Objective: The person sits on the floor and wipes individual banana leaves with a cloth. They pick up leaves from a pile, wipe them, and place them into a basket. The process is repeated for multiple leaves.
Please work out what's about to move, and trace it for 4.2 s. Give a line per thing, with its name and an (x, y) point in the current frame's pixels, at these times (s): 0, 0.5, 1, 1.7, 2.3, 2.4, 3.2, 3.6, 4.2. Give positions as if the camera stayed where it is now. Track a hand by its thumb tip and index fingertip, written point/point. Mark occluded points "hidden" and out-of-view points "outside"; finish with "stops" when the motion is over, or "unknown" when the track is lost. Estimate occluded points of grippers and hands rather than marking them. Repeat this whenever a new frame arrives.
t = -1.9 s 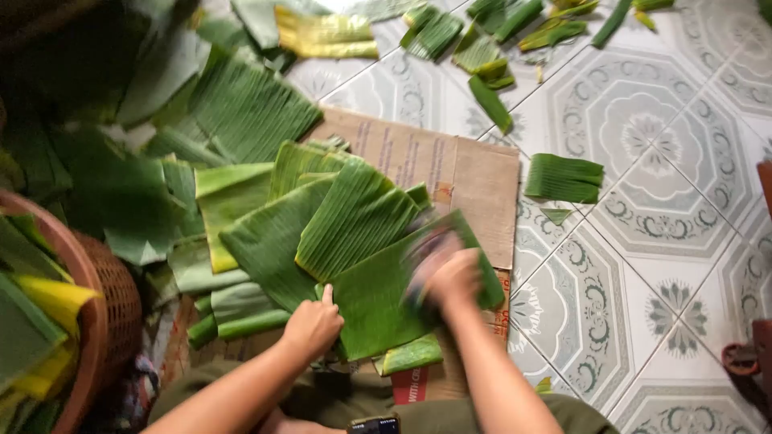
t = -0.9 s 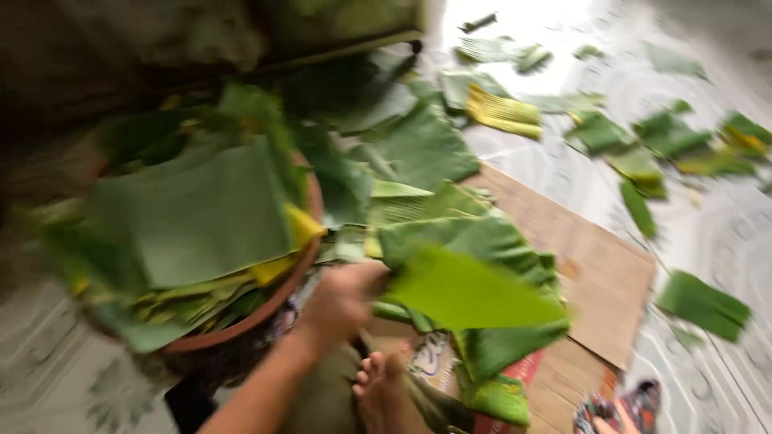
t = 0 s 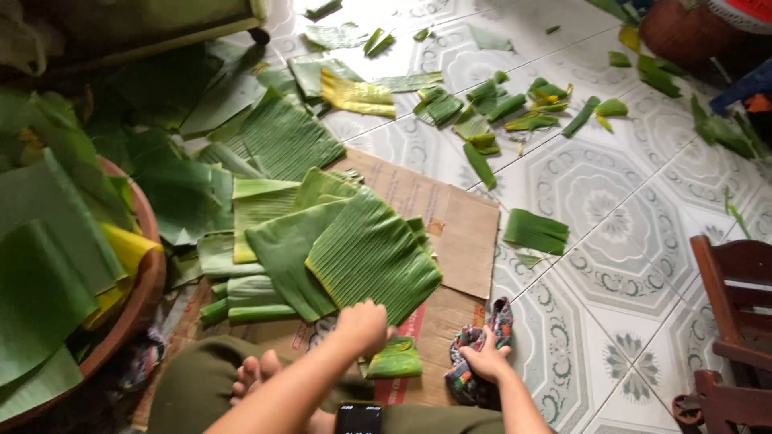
patterned cloth: (479, 352) (480, 353) (480, 353) (366, 280) (476, 335) (493, 348) (419, 288) (444, 275) hidden
ribbed green banana leaf: (372, 257) (380, 260) (428, 289) (418, 296) (422, 313) (430, 308) (398, 308) (396, 314) (391, 302)
left hand: (394, 329)/(371, 310) (379, 319)/(379, 317) (377, 286)/(364, 300) (348, 344)/(350, 338) (361, 331)/(353, 337) (366, 315)/(355, 323) (355, 361)/(351, 365) (355, 364)/(355, 371) (335, 317)/(336, 307)
right hand: (460, 346)/(488, 327) (458, 344)/(488, 324) (474, 341)/(489, 323) (373, 314)/(372, 294) (464, 343)/(477, 310) (478, 342)/(504, 314) (420, 295)/(424, 292) (431, 267)/(431, 256) unknown

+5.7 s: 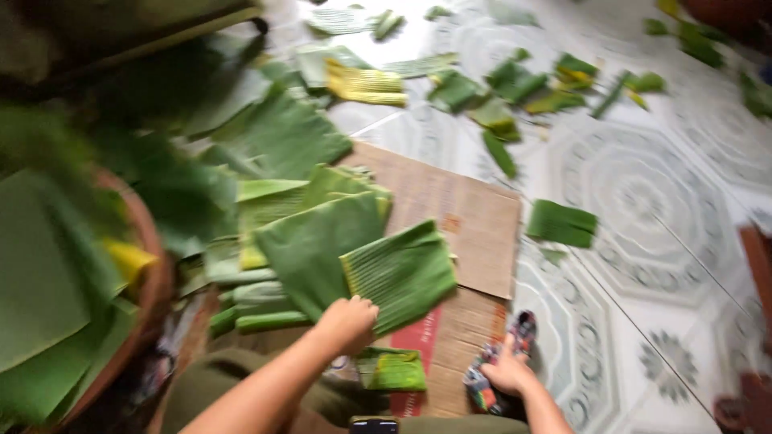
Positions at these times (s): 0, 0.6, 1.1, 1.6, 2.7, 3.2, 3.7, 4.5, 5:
patterned cloth: (501, 362) (500, 366) (505, 364) (373, 327) (478, 312) (463, 328) (495, 336) (451, 292) (406, 307)
folded green banana leaf: (401, 275) (395, 286) (450, 300) (423, 303) (504, 291) (426, 318) (442, 310) (411, 313) (424, 305)
left hand: (370, 327)/(366, 315) (378, 335)/(373, 335) (397, 297)/(381, 312) (369, 345)/(361, 346) (376, 332)/(362, 339) (376, 335)/(367, 338) (385, 315)/(377, 325) (386, 366)/(380, 369) (392, 359)/(389, 363)
right hand: (481, 367)/(514, 333) (483, 369)/(515, 336) (487, 367)/(515, 335) (383, 354)/(399, 320) (469, 307)/(501, 288) (462, 327)/(468, 303) (486, 326)/(494, 293) (445, 305)/(451, 300) (417, 313)/(418, 301)

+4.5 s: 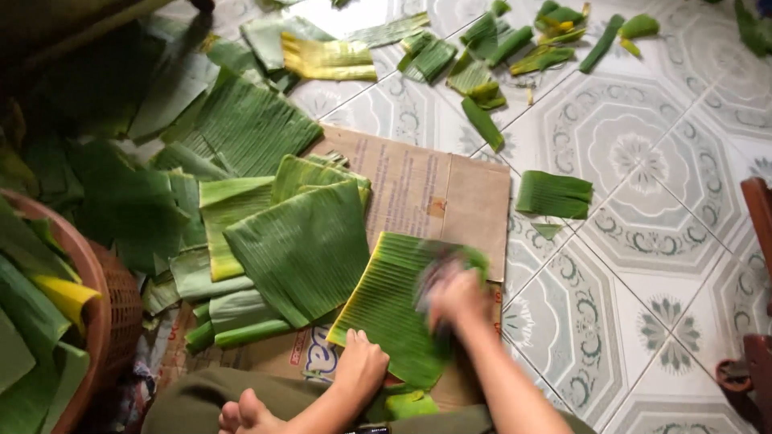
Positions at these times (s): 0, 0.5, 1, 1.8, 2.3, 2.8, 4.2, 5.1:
patterned cloth: (440, 283) (393, 304) (433, 305) (504, 307) (508, 329) (503, 340) stops
folded green banana leaf: (401, 307) (414, 298) (351, 288) outside outside stops
broad dark green banana leaf: (302, 251) (302, 251) (302, 251) (302, 251) (310, 254) (207, 238) (410, 247) (397, 305)
left hand: (379, 365)/(373, 368) (385, 357)/(382, 361) (265, 325)/(262, 308) (11, 351)/outside (299, 294)/(282, 313) (251, 238)/(262, 231) (343, 261)/(341, 252) (311, 314)/(309, 310)
right hand: (434, 298)/(441, 292) (406, 311)/(406, 296) (326, 359)/(326, 363) (295, 369)/(274, 373) (486, 342)/(515, 306) stops

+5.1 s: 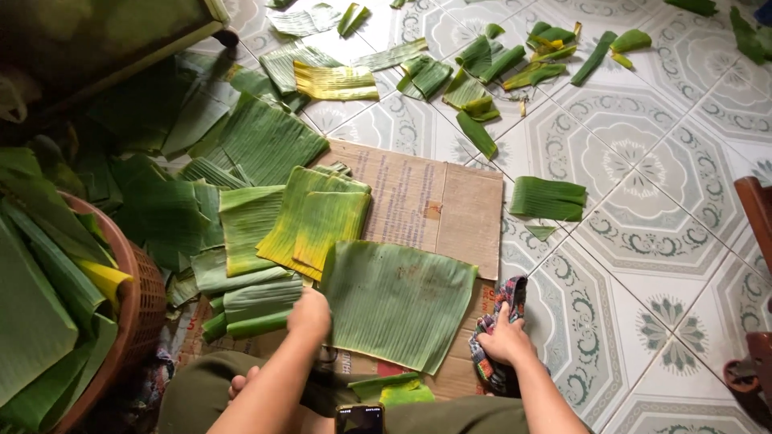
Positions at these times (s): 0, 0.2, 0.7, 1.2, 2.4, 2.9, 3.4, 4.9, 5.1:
patterned cloth: (498, 332) (508, 310) (419, 274) (413, 333) (439, 273) (402, 311) hidden (506, 341) (506, 342)
broad dark green banana leaf: (396, 301) (405, 307) (424, 300) (417, 329) (407, 307) (420, 291) (360, 237) outside outside
yellow-green banana leaf: (316, 223) (316, 223) (316, 223) (316, 223) (316, 223) (316, 223) (316, 223) (346, 232) (331, 249)
pale yellow-green banana leaf sheets: (280, 229) (280, 229) (280, 229) (280, 229) (280, 229) (280, 229) hidden (349, 273) (329, 259)
left hand: (316, 308)/(314, 305) (337, 317)/(330, 324) (366, 326)/(354, 326) (356, 337)/(348, 337) (372, 360)/(361, 348) (379, 358)/(379, 362) (300, 313)/(285, 289) (298, 265)/(291, 264) (290, 281)/(273, 261)
right hand: (482, 335)/(509, 303) (491, 299)/(505, 285) (400, 292)/(409, 276) (422, 370)/(424, 346) (424, 261)/(447, 242) (397, 332)/(408, 316) (372, 364)/(377, 355) (480, 346)/(518, 308) (481, 346)/(517, 309)

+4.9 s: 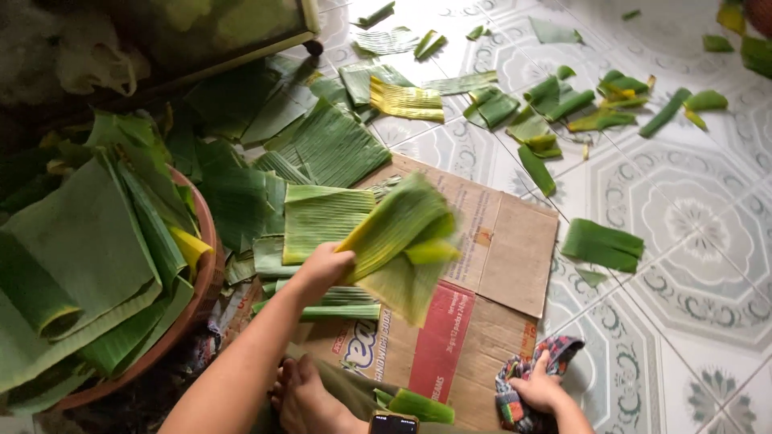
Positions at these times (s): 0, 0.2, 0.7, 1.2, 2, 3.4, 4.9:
patterned cloth: (534, 380) (535, 381) (538, 379) (534, 380) (536, 375) (410, 343) (409, 357)
yellow-green banana leaf: (401, 241) (378, 256) (387, 263) (351, 260) stops
pale yellow-green banana leaf sheets: (404, 280) (381, 264) (407, 278) (394, 279) (316, 254) stops
thin banana leaf strip: hidden (362, 245) (328, 234) (308, 226) (278, 213) (318, 165) hidden
left hand: (353, 265)/(348, 263) (338, 278)/(325, 256) (334, 273)/(333, 273) (282, 255)/(282, 254) (294, 215)/(295, 241) (318, 209)/(320, 217) (340, 278)/(326, 266)
right hand: (507, 379)/(552, 349) (509, 379)/(551, 349) (510, 378)/(553, 349) (509, 377)/(551, 347) (509, 381)/(527, 353) (382, 369)/(394, 347) (385, 369)/(396, 349)

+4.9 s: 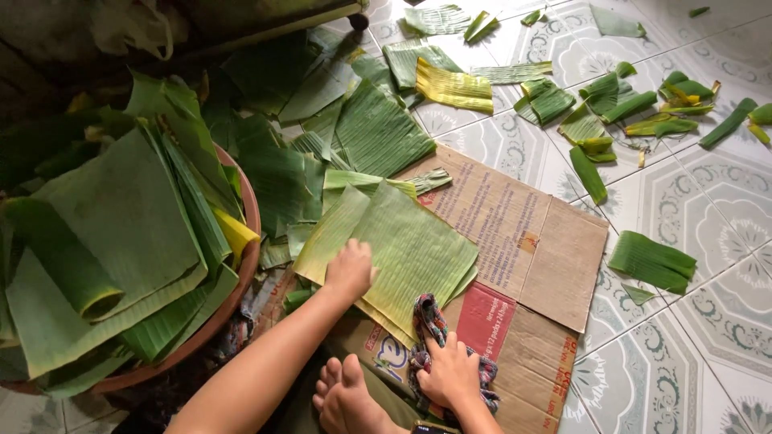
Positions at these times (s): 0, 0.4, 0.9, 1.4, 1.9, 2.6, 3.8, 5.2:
patterned cloth: (446, 359) (449, 359) (571, 403) (440, 348) (507, 285) (575, 389) (428, 311) (565, 357)
yellow-green banana leaf: (413, 256) (419, 265) (562, 306) (518, 329) (508, 324) (545, 329) (473, 291) (11, 237)
left hand: (378, 271)/(364, 257) (356, 269)/(349, 251) (468, 276)/(471, 292) (423, 346)/(420, 340) (419, 349)/(418, 343) (460, 297)/(460, 304) (438, 385)/(437, 391) (81, 273)/outside
right hand: (421, 369)/(432, 350) (426, 373)/(435, 347) (542, 402)/(591, 376) (446, 367)/(464, 334) (500, 297)/(505, 289) (554, 380)/(589, 362) (444, 319)/(443, 311) (367, 346)/(343, 346)

